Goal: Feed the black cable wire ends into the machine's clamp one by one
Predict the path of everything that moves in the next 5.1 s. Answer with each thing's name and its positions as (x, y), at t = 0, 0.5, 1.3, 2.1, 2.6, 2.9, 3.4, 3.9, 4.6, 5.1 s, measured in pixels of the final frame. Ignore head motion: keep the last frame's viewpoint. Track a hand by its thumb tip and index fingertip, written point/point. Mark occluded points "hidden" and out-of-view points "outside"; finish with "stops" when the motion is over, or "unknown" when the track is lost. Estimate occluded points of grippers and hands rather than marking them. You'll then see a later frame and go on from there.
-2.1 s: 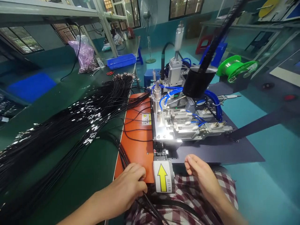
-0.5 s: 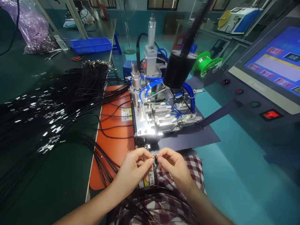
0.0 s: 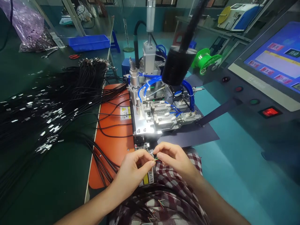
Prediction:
left hand: (156, 161)/(154, 165) (152, 153)/(153, 164) (151, 153)/(149, 162) (154, 153)/(151, 160) (155, 155)/(148, 160) (154, 156)/(149, 160) (153, 155)/(151, 162) (152, 154)/(149, 159) (153, 156)/(147, 159) (152, 156)/(146, 159)
right hand: (157, 154)/(155, 156) (154, 149)/(155, 154) (153, 152)/(156, 157) (158, 144)/(157, 156) (154, 154)/(155, 156) (154, 154)/(155, 155) (153, 154)/(155, 156) (156, 153)/(155, 155) (153, 153)/(154, 155) (151, 156)/(153, 158)

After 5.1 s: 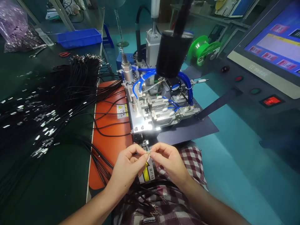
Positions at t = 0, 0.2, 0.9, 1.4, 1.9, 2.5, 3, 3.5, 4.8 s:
black cable with stripped wire ends: (146, 154) (146, 154) (146, 154) (146, 154) (146, 153) (147, 154) (146, 154) (147, 152) (145, 142)
left hand: (151, 154)/(145, 158) (152, 154)/(145, 159) (148, 152)/(145, 159) (150, 154)/(145, 158) (148, 151)/(145, 158) (150, 153)/(146, 159) (151, 153)/(147, 158) (150, 152)/(149, 154) (139, 148)/(147, 142)
right hand: (150, 154)/(151, 156) (150, 153)/(151, 154) (149, 154)/(151, 156) (149, 153)/(151, 155) (151, 151)/(151, 154) (151, 152)/(153, 157) (150, 151)/(153, 156) (150, 150)/(154, 156) (149, 139)/(152, 144)

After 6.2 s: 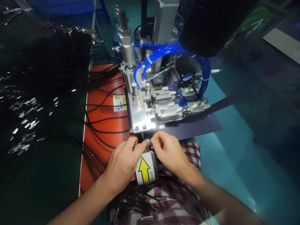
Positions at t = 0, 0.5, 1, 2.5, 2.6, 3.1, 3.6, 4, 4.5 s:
left hand: (138, 150)/(147, 141) (139, 149)/(147, 141) (138, 149)/(147, 141) (138, 149)/(147, 142) (138, 149)/(146, 143) (136, 149)/(144, 142) (136, 150)/(145, 143) (131, 148)/(138, 145) (129, 153)/(136, 153)
right hand: (154, 139)/(155, 145) (151, 139)/(153, 144) (153, 139)/(156, 146) (151, 138)/(151, 142) (151, 136)/(152, 143) (151, 144)/(152, 150) (151, 140)/(153, 145) (150, 138)/(152, 144) (150, 137)/(152, 144)

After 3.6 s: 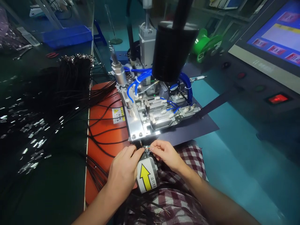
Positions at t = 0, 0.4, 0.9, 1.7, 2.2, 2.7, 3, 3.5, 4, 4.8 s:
black cable with stripped wire ends: (143, 149) (141, 149) (141, 150) (141, 150) (111, 157) hidden hidden hidden hidden hidden
black cable with stripped wire ends: hidden hidden hidden hidden hidden (133, 203) (142, 192) (150, 168) (150, 163) (150, 166)
left hand: (137, 157)/(144, 150) (132, 156)/(138, 153) (130, 161)/(136, 161) (134, 160)/(141, 151) (119, 174)/(129, 156) (130, 184)/(136, 182) (134, 192)/(140, 199) (146, 179)/(149, 167) (157, 166)/(157, 160) (154, 164)/(153, 165)
right hand: (150, 146)/(152, 152) (148, 145)/(151, 150) (148, 144)/(151, 150) (148, 144)/(152, 151) (155, 142)/(153, 150) (165, 146)/(164, 154) (166, 150)/(165, 160) (163, 165)/(167, 175) (156, 167)/(160, 174) (155, 163)/(158, 167)

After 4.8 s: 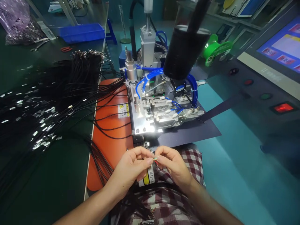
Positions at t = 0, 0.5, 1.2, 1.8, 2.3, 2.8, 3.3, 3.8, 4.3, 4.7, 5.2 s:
black cable with stripped wire ends: (150, 159) (149, 157) (148, 156) (148, 157) (148, 155) (146, 144) stops
left hand: (155, 157)/(154, 158) (154, 157)/(151, 160) (153, 155)/(150, 159) (154, 156)/(150, 160) (152, 155)/(150, 159) (140, 151)/(148, 146) stops
right hand: (156, 156)/(158, 161) (159, 155)/(160, 161) (154, 155)/(155, 158) (153, 156)/(156, 165) (153, 151)/(157, 160) (152, 142)/(154, 148) (152, 140)/(154, 146) (152, 140)/(153, 146) (153, 142)/(153, 147) (153, 141)/(153, 147) (153, 141)/(155, 148)

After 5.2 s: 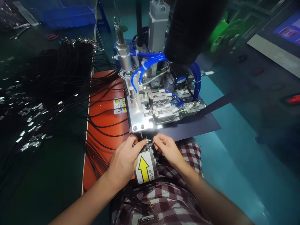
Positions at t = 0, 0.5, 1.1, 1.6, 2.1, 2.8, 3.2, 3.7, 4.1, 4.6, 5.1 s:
black cable with stripped wire ends: (145, 142) (144, 142) (143, 142) (142, 142) (143, 141) (143, 141) (143, 141) (141, 142) (138, 142) (138, 140) (143, 141)
left hand: (139, 149)/(146, 141) (138, 148)/(146, 142) (138, 148)/(144, 143) (136, 149)/(143, 142) (137, 150)/(144, 143) (137, 149)/(145, 143) (136, 150)/(144, 141) (135, 148)/(141, 147) (131, 145)/(134, 148) (131, 145)/(133, 147) (136, 150)/(145, 143)

